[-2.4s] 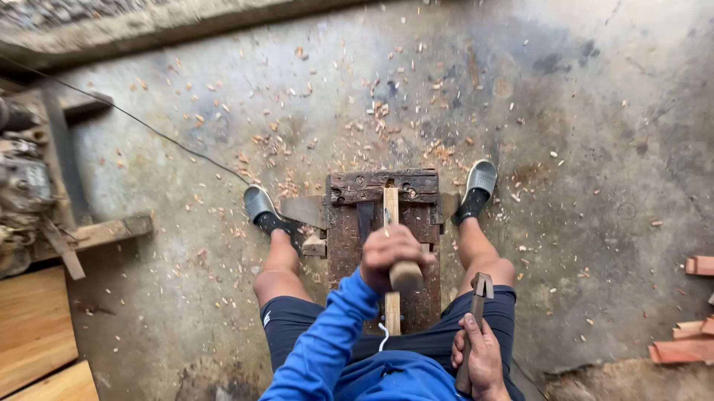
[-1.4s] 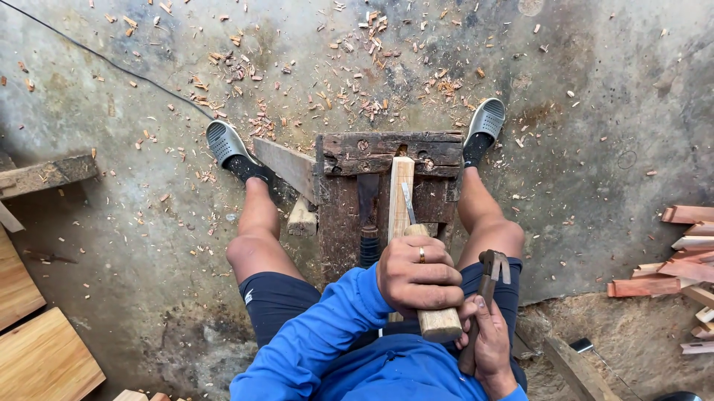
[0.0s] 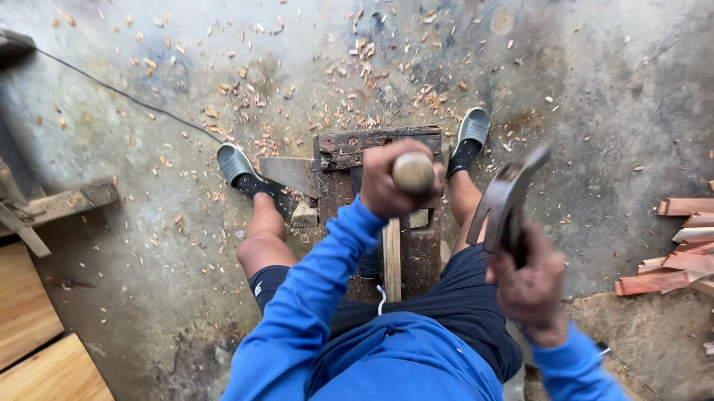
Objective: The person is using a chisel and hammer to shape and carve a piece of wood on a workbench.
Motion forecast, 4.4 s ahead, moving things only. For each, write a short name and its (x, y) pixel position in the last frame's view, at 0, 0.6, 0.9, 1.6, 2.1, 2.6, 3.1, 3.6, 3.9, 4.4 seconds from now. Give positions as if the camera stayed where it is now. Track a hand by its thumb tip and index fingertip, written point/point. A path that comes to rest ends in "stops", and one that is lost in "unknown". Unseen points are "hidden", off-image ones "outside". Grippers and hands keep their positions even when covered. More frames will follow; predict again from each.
claw hammer: (511, 217) (588, 183) (454, 179) (468, 268) (465, 269) (462, 269) (452, 198) (486, 291) (485, 300) (477, 295)
narrow chisel with wooden handle: (408, 174) (400, 137) (391, 140) (414, 138) (417, 136) (418, 137) (400, 140) (384, 117) (379, 184) (385, 154)
left hand: (444, 177)/(431, 169) (424, 140)/(415, 130) (427, 148)/(406, 121) (452, 138)/(435, 134) (453, 137)/(434, 129) (452, 136)/(435, 129) (441, 137)/(428, 122) (424, 119)/(411, 110) (353, 192)/(354, 121) (427, 158)/(409, 144)
right hand: (492, 247)/(498, 235) (506, 266)/(552, 235) (442, 216)/(455, 196) (461, 264)/(458, 277) (457, 267)/(453, 280) (456, 266)/(453, 279) (461, 228)/(488, 213) (480, 289)/(472, 298) (484, 295)/(473, 304) (473, 291)/(465, 301)

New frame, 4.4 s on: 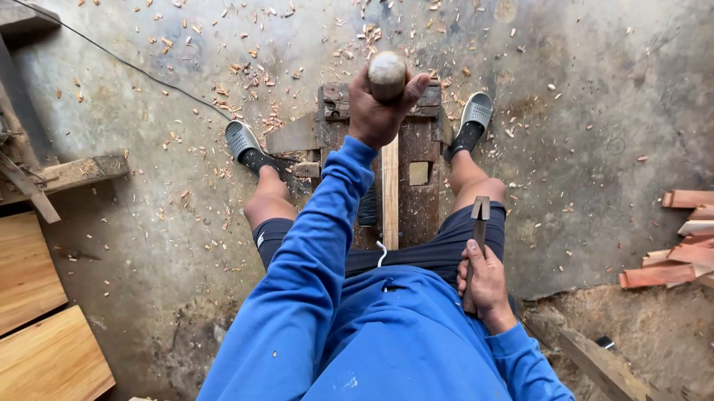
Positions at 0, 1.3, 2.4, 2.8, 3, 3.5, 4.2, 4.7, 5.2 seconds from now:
claw hammer: (476, 247) (475, 239) (473, 237) (473, 236) (473, 236) (472, 232) (460, 102) (501, 131) (506, 124)
narrow chisel with wooden handle: (386, 82) (384, 95) (385, 100) (380, 100) (381, 100) (382, 100) (376, 78) (373, 75) (378, 79)
left hand: (424, 83)/(409, 75) (419, 87)/(401, 78) (420, 89)/(401, 81) (415, 89)/(398, 84) (417, 89)/(399, 85) (417, 89)/(399, 82) (419, 96)/(417, 74) (390, 78)/(357, 74) (405, 85)/(394, 81)
right hand: (473, 243)/(465, 256) (472, 235)/(464, 249) (470, 232)/(463, 246) (469, 231)/(463, 246) (470, 231)/(464, 246) (468, 229)/(463, 243) (452, 158)/(488, 134) (481, 176)/(508, 157) (479, 183)/(510, 154)

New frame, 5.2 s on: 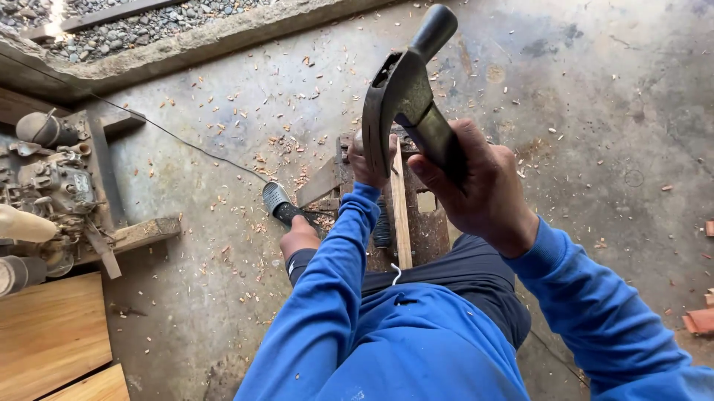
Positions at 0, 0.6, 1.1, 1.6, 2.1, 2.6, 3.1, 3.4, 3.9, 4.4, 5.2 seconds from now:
claw hammer: (424, 120) (465, 111) (476, 200) (487, 262) (485, 261) (477, 257) (423, 169) (454, 116) (468, 197) (493, 250) (493, 258)
narrow chisel with wooden handle: (378, 138) (382, 139) (383, 147) (375, 143) (377, 142) (371, 147) (373, 135) (389, 140) (374, 128) (426, 186) (423, 197)
left hand: (395, 137)/(386, 135) (401, 136)/(393, 125) (409, 143)/(398, 136) (402, 136)/(392, 135) (403, 135)/(393, 135) (395, 140)/(384, 138) (436, 129)/(428, 116) (408, 143)/(402, 132) (398, 124)/(388, 122) (423, 196)/(441, 186) (416, 265)/(406, 234)
right hand: (416, 160)/(436, 142) (418, 162)/(448, 142) (462, 217)/(464, 218) (480, 264)/(477, 279) (477, 261)/(477, 278) (471, 258)/(472, 276) (421, 207)/(451, 158) (444, 182)/(461, 153) (458, 220)/(467, 219) (492, 246)/(481, 261) (492, 246)/(483, 261)

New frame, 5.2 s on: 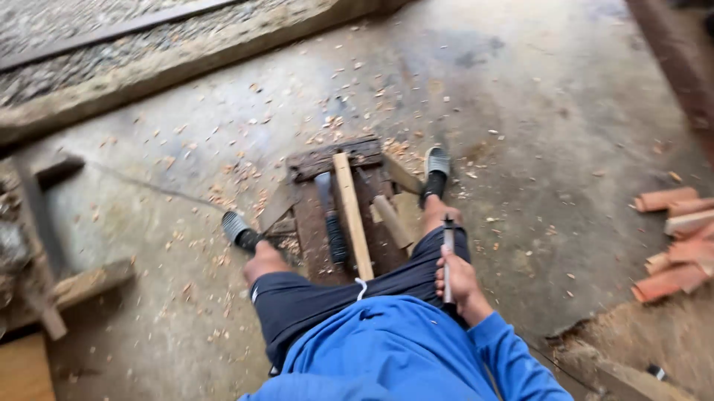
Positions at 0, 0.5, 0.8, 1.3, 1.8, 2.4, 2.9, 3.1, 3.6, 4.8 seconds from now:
claw hammer: (448, 262) (436, 249) (411, 240) (427, 237) (425, 233) (428, 240) (428, 239) (429, 240) (430, 239) (413, 143)
wide chisel with black wrapped handle: (331, 218) (331, 218) (331, 218) (317, 209) (267, 147) (326, 126) (327, 130) (329, 133) (325, 132) (331, 147)
left hand: (375, 279)/(362, 252) (359, 286)/(340, 272) (340, 261)/(323, 256) (329, 240)/(306, 234) (257, 148)/(257, 131) (356, 115)/(356, 123) (358, 122)/(355, 132) (360, 124)/(355, 134) (356, 131)/(348, 126) (360, 147)/(348, 133)
right hand: (446, 250)/(441, 266) (425, 242)/(428, 255) (400, 249)/(403, 252) (415, 235)/(419, 244) (414, 233)/(419, 243) (417, 238)/(423, 248) (416, 239)/(423, 248) (417, 238)/(424, 248) (419, 238)/(425, 248) (412, 160)/(413, 155)

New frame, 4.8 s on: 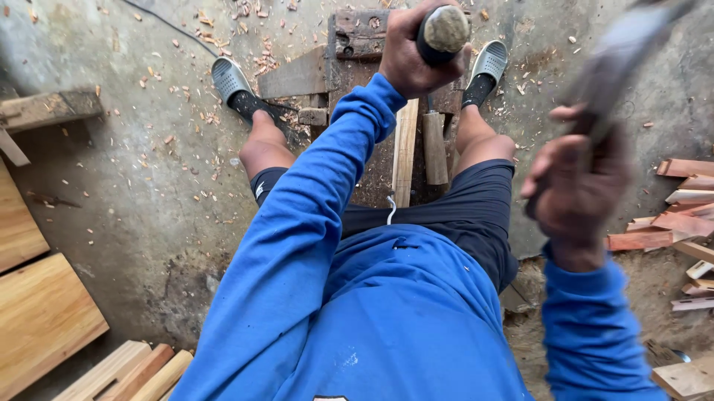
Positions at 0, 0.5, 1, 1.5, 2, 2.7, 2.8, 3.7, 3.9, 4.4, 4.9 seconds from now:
claw hammer: (591, 100) (506, 151) (507, 190) (496, 189) (494, 189) (492, 185) (491, 184) (632, 137) (663, 133) (515, 180) (494, 189)
wide chisel with black wrapped handle: (437, 42) (426, 25) (448, 37) (447, 39) (445, 41) (455, 53) (459, 49) (450, 40) (445, 41) outside (423, 16)
left hand: (468, 47)/(460, 13) (459, 29)/(449, 14) (476, 47)/(470, 21) (476, 46)/(471, 17) (474, 47)/(467, 21) (479, 62)/(479, 26) (482, 58)/(477, 33) (476, 48)/(471, 31) (473, 49)/(465, 23) outside (430, 24)/outside
right hand: (581, 138)/(568, 113) (480, 194)/(489, 189) (495, 203)/(489, 217) (484, 202)/(479, 215) (483, 201)/(479, 215) (481, 196)/(477, 210) (480, 196)/(476, 209) (612, 180)/(586, 160) (597, 148)/(594, 115) (505, 185)/(494, 199) (494, 189)/(480, 201)

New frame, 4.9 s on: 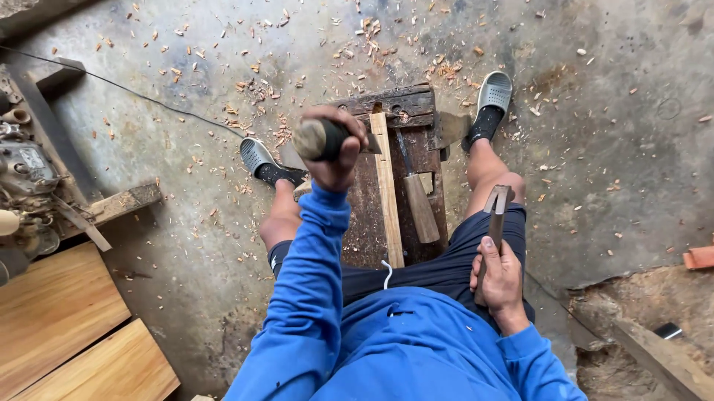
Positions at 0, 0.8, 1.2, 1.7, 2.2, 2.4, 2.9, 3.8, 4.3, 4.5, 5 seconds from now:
claw hammer: (491, 238) (499, 237) (499, 237) (490, 210) (445, 193) (486, 243) (490, 247) (488, 244) (488, 243) (488, 244) (481, 243)
wide chisel with black wrapped handle: (332, 140) (351, 148) (357, 150) (386, 149) (381, 142) (357, 125) (360, 152) (364, 151) (372, 148) (375, 148) (377, 146)
left hand: (351, 136)/(330, 115) (370, 164)/(360, 138) (381, 159)/(369, 137) (415, 143)/(403, 137) (416, 147)/(405, 117) (394, 123)/(382, 109) (392, 149)/(383, 146) (399, 149)/(387, 144) (404, 144)/(391, 137) stops
right hand: (490, 239)/(479, 251) (498, 235)/(485, 247) (498, 236)/(486, 247) (481, 227)/(477, 228) (434, 230)/(458, 214) (466, 270)/(470, 252) (483, 255)/(476, 266) (480, 251)/(474, 264) (479, 252)/(473, 264) (479, 252)/(472, 263) (471, 256)/(468, 264)

